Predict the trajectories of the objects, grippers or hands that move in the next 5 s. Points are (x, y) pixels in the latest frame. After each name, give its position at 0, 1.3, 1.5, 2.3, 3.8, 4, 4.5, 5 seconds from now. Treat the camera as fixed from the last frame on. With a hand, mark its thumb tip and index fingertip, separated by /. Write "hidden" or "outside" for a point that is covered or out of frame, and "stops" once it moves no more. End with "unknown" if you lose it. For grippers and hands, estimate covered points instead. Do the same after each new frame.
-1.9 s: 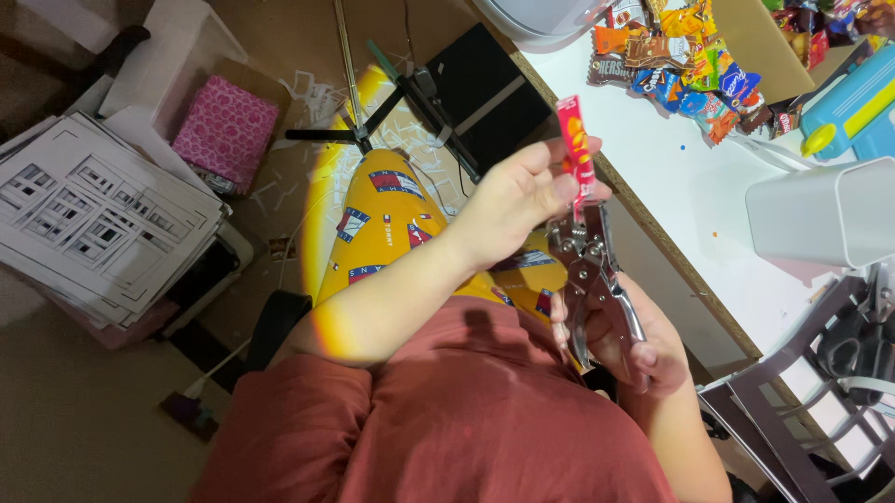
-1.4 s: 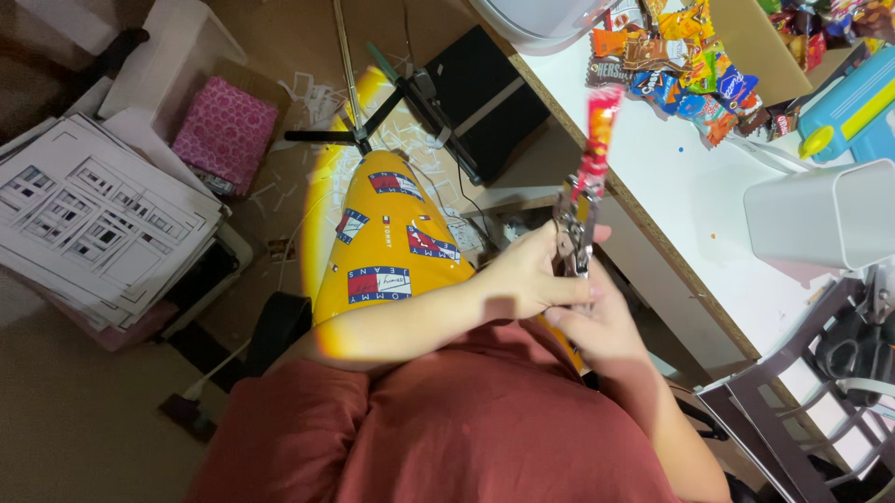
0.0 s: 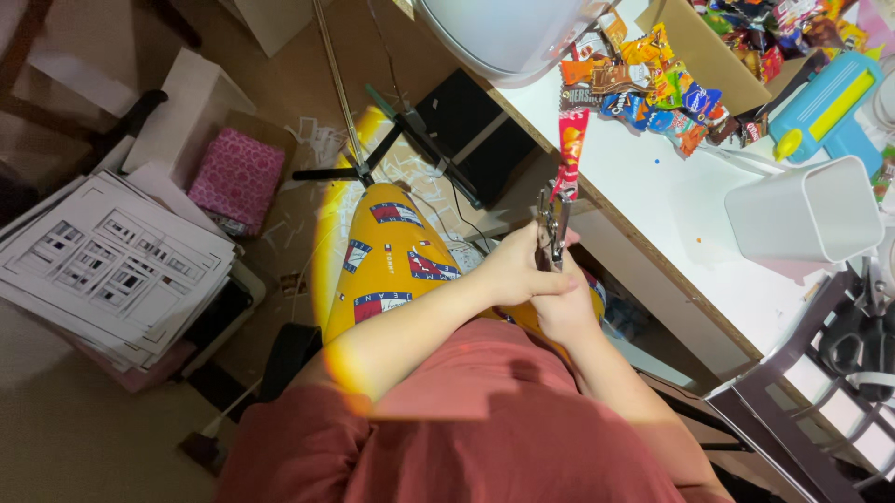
red Pringles mini packet: (571, 151) (546, 164) (538, 162) (518, 161) (555, 248) (560, 231) (564, 235) (575, 237)
metal hole punch pliers: (552, 235) (554, 257) (563, 261) (665, 199) (648, 175) stops
left hand: (578, 288)/(571, 241) (548, 178)/(575, 163) (538, 171)/(572, 152) (531, 162)/(536, 134) (560, 259)/(576, 182) (568, 251)/(569, 215) (559, 228)/(561, 220) (556, 227)/(559, 222)
right hand: (513, 280)/(513, 244) (566, 345)/(508, 274) (596, 352)/(512, 279) (636, 276)/(687, 198) (551, 257)/(556, 225) (558, 249)/(568, 222) (555, 241)/(569, 223) (568, 238)/(578, 229)

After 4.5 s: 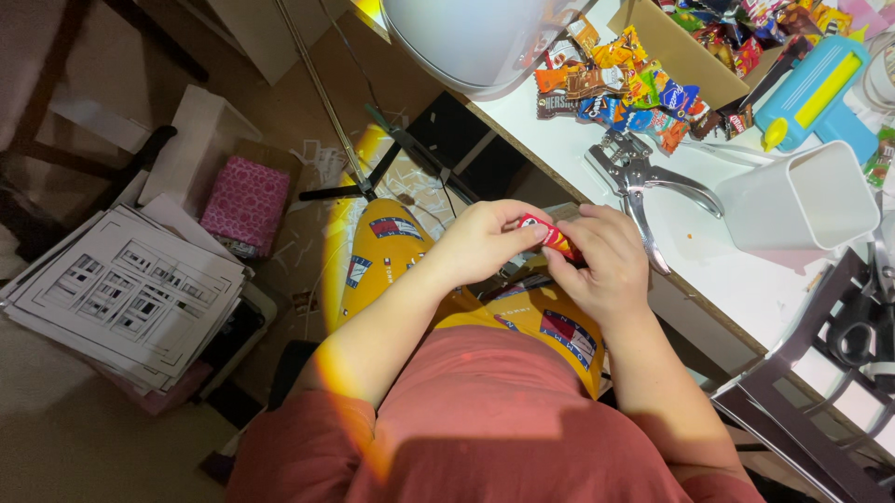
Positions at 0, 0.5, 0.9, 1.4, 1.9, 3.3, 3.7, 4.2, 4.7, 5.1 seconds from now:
red Pringles mini packet: (552, 238) (563, 239) (567, 239) (568, 235) (578, 257) (564, 235) (536, 215) (641, 73) (631, 87) (631, 87)
left hand: (546, 231)/(549, 223) (543, 230)/(546, 224) (538, 221)/(540, 229) (529, 214)/(531, 223) (542, 233)/(545, 242) (534, 222)/(537, 217) (511, 196)/(518, 191) (511, 217)/(519, 208) (526, 230)/(533, 223) (532, 235)/(540, 230)
right hand: (545, 244)/(557, 225) (556, 240)/(565, 231) (557, 241)/(573, 234) (566, 251)/(600, 219) (559, 267)/(585, 243) (562, 243)/(580, 232) (568, 244)/(573, 229) (673, 110)/(668, 95) (736, 71)/(728, 52) (730, 68)/(722, 33)

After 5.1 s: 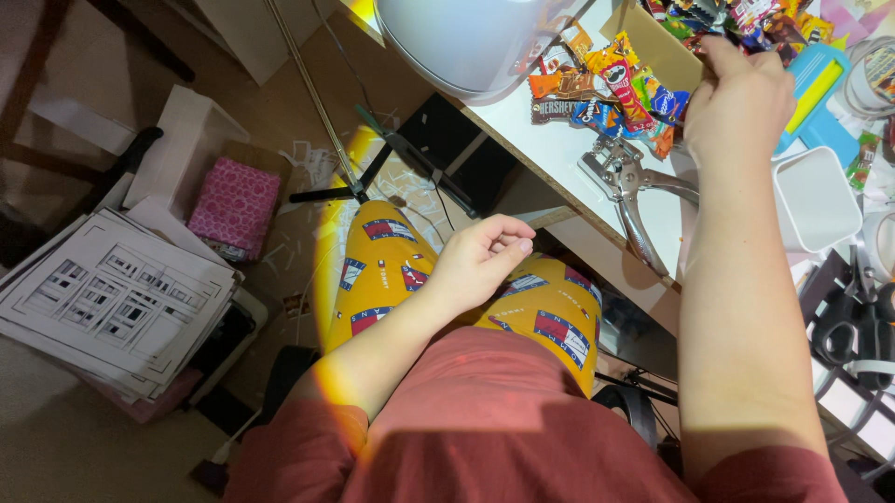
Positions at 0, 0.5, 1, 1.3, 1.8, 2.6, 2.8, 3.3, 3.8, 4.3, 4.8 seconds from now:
metal hole punch pliers: (626, 177) (626, 177) (626, 177) (626, 177) (626, 177) (609, 267) (562, 290) (566, 284) stops
orange-gold candy packet: hidden (716, 79) (567, 226) (555, 248) (536, 253) (509, 208) (501, 208) (502, 221) (522, 243) stops
left hand: (527, 244)/(535, 238) (531, 240)/(538, 231) (561, 235)/(563, 204) (557, 261)/(566, 226) (538, 270)/(542, 237) (513, 230)/(518, 186) (510, 224)/(502, 184) (517, 231)/(503, 206) (534, 251)/(527, 229) stops
right hand: (718, 78)/(710, 43) (734, 111)/(736, 97) (590, 243)/(601, 231) (595, 251)/(603, 227) (618, 251)/(650, 175) (653, 356)/(577, 266) (630, 384)/(536, 294) (621, 400)/(537, 298) (630, 400)/(539, 294) (655, 383)/(540, 305) (661, 363)/(541, 284)

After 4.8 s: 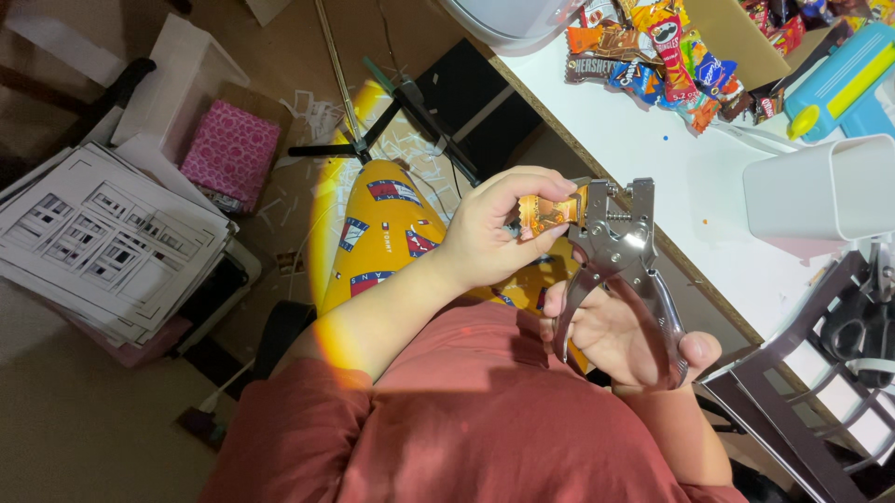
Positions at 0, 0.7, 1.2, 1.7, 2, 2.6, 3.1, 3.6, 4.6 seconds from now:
right hand: (697, 344)/(569, 253) (691, 315)/(558, 277) (712, 358)/(582, 258) (702, 359)/(578, 262) (684, 354)/(575, 255) (668, 326)/(559, 259) (698, 379)/(565, 287) (700, 370)/(578, 254) (649, 333)/(569, 247)

